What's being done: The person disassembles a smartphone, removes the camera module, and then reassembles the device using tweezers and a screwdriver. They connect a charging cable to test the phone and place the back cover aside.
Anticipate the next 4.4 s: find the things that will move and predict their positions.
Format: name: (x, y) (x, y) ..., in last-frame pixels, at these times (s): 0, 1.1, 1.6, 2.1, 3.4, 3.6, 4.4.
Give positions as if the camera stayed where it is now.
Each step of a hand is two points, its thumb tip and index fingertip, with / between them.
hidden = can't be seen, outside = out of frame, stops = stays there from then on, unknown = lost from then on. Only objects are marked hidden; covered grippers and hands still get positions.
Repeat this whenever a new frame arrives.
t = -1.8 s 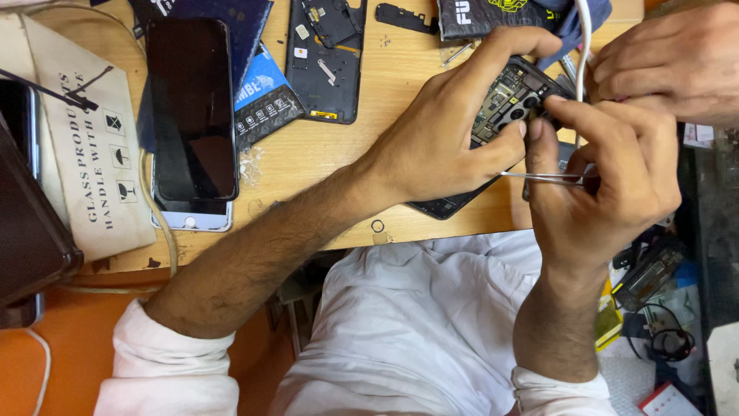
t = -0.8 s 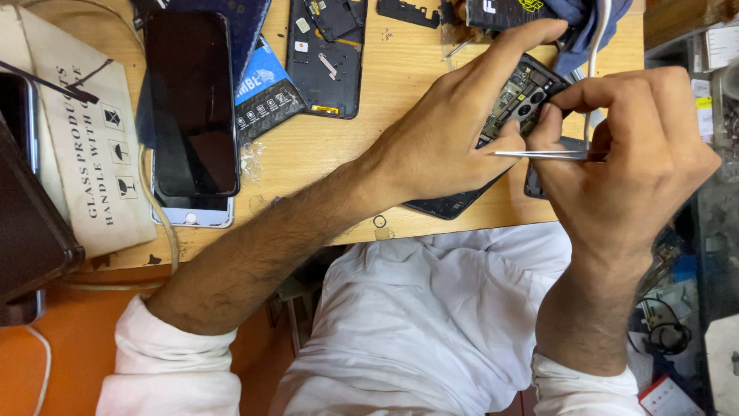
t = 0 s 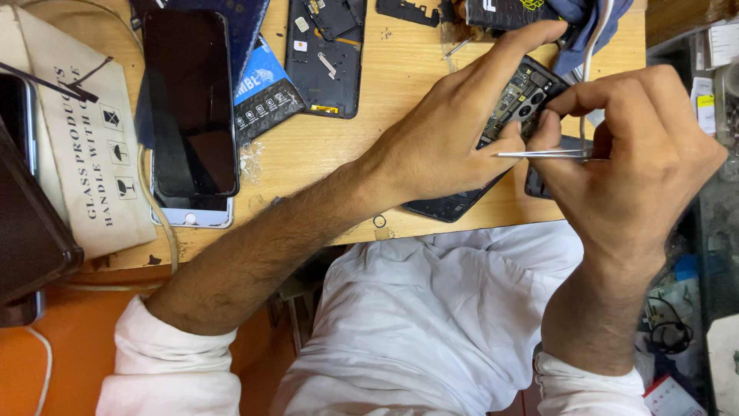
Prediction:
opened black smartphone: (488, 138) (489, 135) (496, 135) (499, 139) (548, 153) (547, 155) (542, 150)
metal tweezers: (552, 154) (553, 174) (578, 176) (685, 164) (668, 166) (670, 166) (660, 168)
left hand: (509, 134)/(541, 31) (529, 109)/(539, 61) (525, 114)/(539, 55) (545, 115)/(554, 93) (568, 132)/(569, 123) (560, 135)/(573, 119) (570, 142)/(599, 73)
right hand: (566, 121)/(574, 120) (554, 134)/(562, 119) (572, 131)/(578, 114) (681, 179)/(662, 148) (660, 140)/(665, 159) (669, 142)/(668, 160) (652, 146)/(662, 165)

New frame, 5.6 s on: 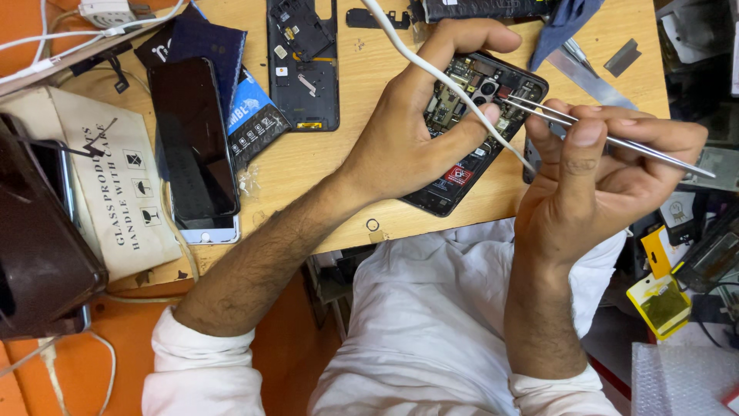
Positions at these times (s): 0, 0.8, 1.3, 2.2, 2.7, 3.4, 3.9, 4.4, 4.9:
opened black smartphone: (471, 132) (469, 134) (467, 133) (467, 132) (463, 132) (461, 111) (432, 149) (417, 194) (427, 186)
metal tweezers: (607, 138) (606, 146) (611, 152) (646, 178) (577, 97) hidden hidden hidden hidden
left hand: (493, 108)/(498, 52) (492, 113)/(490, 67) (491, 115)/(488, 67) (484, 111)/(487, 65) (475, 107)/(491, 45) (439, 62)/(461, 7) (384, 143)/(375, 84) (366, 214)/(334, 182) (390, 222)/(340, 208)
right hand: (590, 117)/(621, 134) (588, 125)/(620, 144) (595, 134)/(626, 145) (714, 146)/(685, 129) (502, 85)/(524, 59) (433, 201)/(470, 161) (438, 218)/(460, 152) (449, 213)/(440, 158) (417, 138)/(392, 102)

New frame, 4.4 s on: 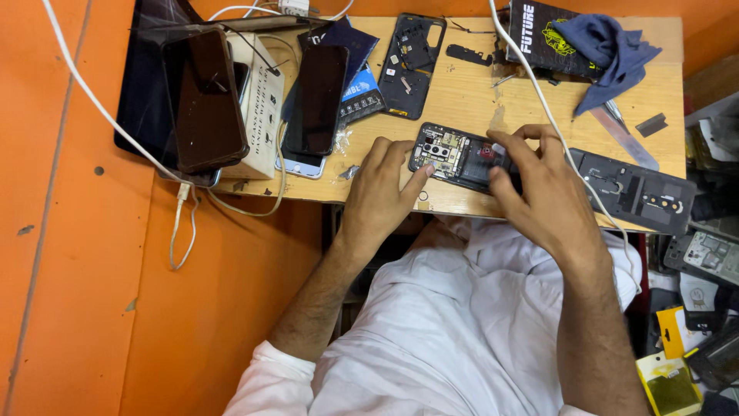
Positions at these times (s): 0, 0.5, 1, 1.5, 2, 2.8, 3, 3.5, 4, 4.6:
opened black smartphone: (473, 159) (483, 153) (483, 153) (483, 153) (483, 153) (483, 153) (483, 153) (483, 153) (483, 153) (478, 145)
black motherboard cover plate: (608, 185) (608, 185) (608, 185) (608, 185) (602, 183) (617, 176) (636, 162) (489, 212) (463, 152) (457, 151)
left hand: (431, 168)/(414, 142) (446, 182)/(413, 160) (448, 180)/(415, 169) (442, 182)/(418, 169) (443, 177)/(420, 152) (443, 177)/(422, 147) (443, 175)/(421, 147) (457, 215)/(458, 192) (429, 143)/(429, 121) (432, 176)/(425, 115)
right hand: (496, 173)/(497, 134) (481, 124)/(470, 94) (466, 172)/(472, 148) (647, 198)/(659, 182) (590, 212)/(600, 170) (609, 202)/(626, 146) (622, 162)/(641, 145) (484, 218)/(526, 189) (459, 180)/(460, 134) (456, 166)/(443, 137)

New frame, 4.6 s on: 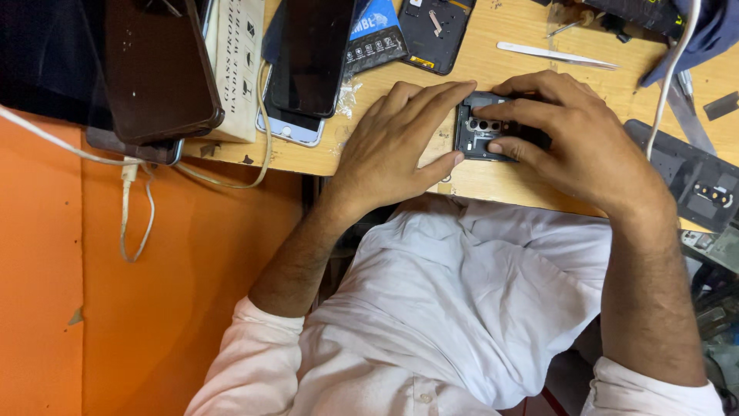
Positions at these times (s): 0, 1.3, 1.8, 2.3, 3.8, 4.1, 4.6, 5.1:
opened black smartphone: (525, 129) (543, 143) (527, 195) (510, 236) (492, 232) (481, 236) (498, 252) (504, 234)
black motherboard cover plate: (487, 127) (506, 141) (519, 172) (514, 216) (489, 215) (483, 220) (502, 232) (513, 207)
left hand: (457, 160)/(466, 80) (472, 173)/(490, 97) (491, 169)/(502, 139) (513, 207)/(511, 182) (499, 207)/(483, 192) (507, 212)/(481, 200) (493, 233)/(498, 206) (482, 215)/(487, 196)
right hand: (491, 153)/(482, 113) (513, 129)/(516, 95) (554, 159)/(551, 133) (552, 200)/(555, 195) (525, 222)/(532, 225) (516, 225)/(524, 231) (538, 223)/(546, 209) (538, 222)/(549, 193)

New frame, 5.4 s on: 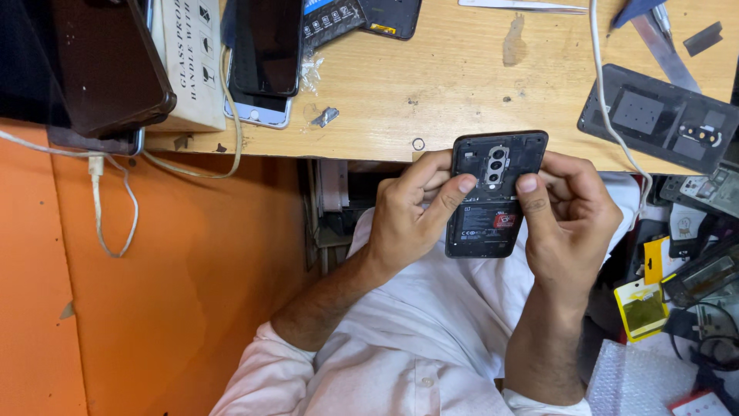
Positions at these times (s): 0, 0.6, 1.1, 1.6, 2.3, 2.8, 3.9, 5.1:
opened black smartphone: (493, 194) (507, 228) (515, 221) (524, 225) (521, 193) (515, 192) (501, 198) (488, 197)
black motherboard cover plate: (498, 166) (490, 192) (479, 196) (484, 204) (491, 166) (489, 166) (487, 171) (481, 164)
left hand: (469, 181)/(467, 162) (473, 206)/(487, 191) (460, 211)/(461, 208) (460, 222)/(461, 219) (438, 189)/(450, 115) (446, 177)/(466, 128) (469, 204)/(468, 157) (465, 193)/(468, 173)
right hand: (524, 175)/(535, 156) (518, 179)/(523, 155) (511, 277)/(502, 234) (527, 284)/(511, 248) (499, 250)/(497, 220) (490, 245)/(478, 223) (521, 178)/(525, 151) (490, 188)/(509, 144)

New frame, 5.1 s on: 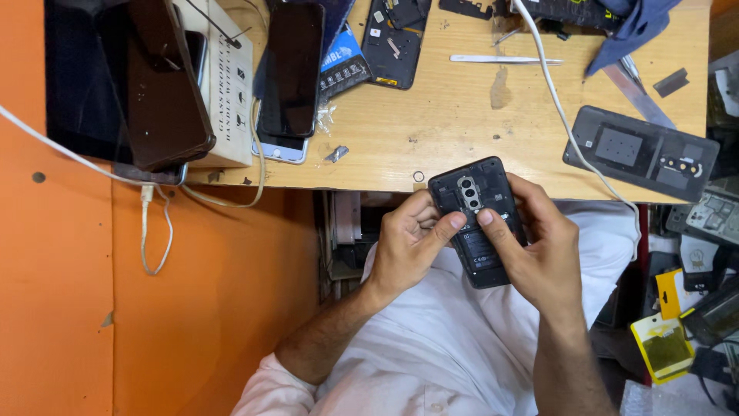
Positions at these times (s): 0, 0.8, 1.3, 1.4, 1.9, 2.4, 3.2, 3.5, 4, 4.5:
opened black smartphone: (480, 222) (424, 187) (403, 200) (377, 217) (384, 187) (467, 122) (470, 132) (466, 131) (458, 121) (458, 121)
black motherboard cover plate: (471, 193) (401, 157) (377, 168) (349, 180) (349, 163) (433, 112) (439, 129) (439, 126) (429, 119) (429, 119)
black FUTURE screen protector package: (566, 9) (650, 36) (702, 52) (641, 122) (451, 132) (471, 128) stops
left hand: (459, 219)/(461, 202) (393, 174)/(400, 159) (368, 189)/(375, 169) (340, 201)/(349, 177) (350, 187)/(347, 163) (415, 158)/(397, 136) (420, 173)/(393, 141) (418, 172)/(391, 135) (409, 215)/(405, 206) (593, 295)/(608, 288)
right hand: (480, 213)/(493, 175) outside (725, 75)/(730, 66) (621, 132)/(639, 122) (454, 179)/(449, 143) (476, 166)/(464, 111) (481, 181)/(465, 134) (461, 177)/(464, 134) (471, 194)/(472, 184) (591, 253)/(606, 233)

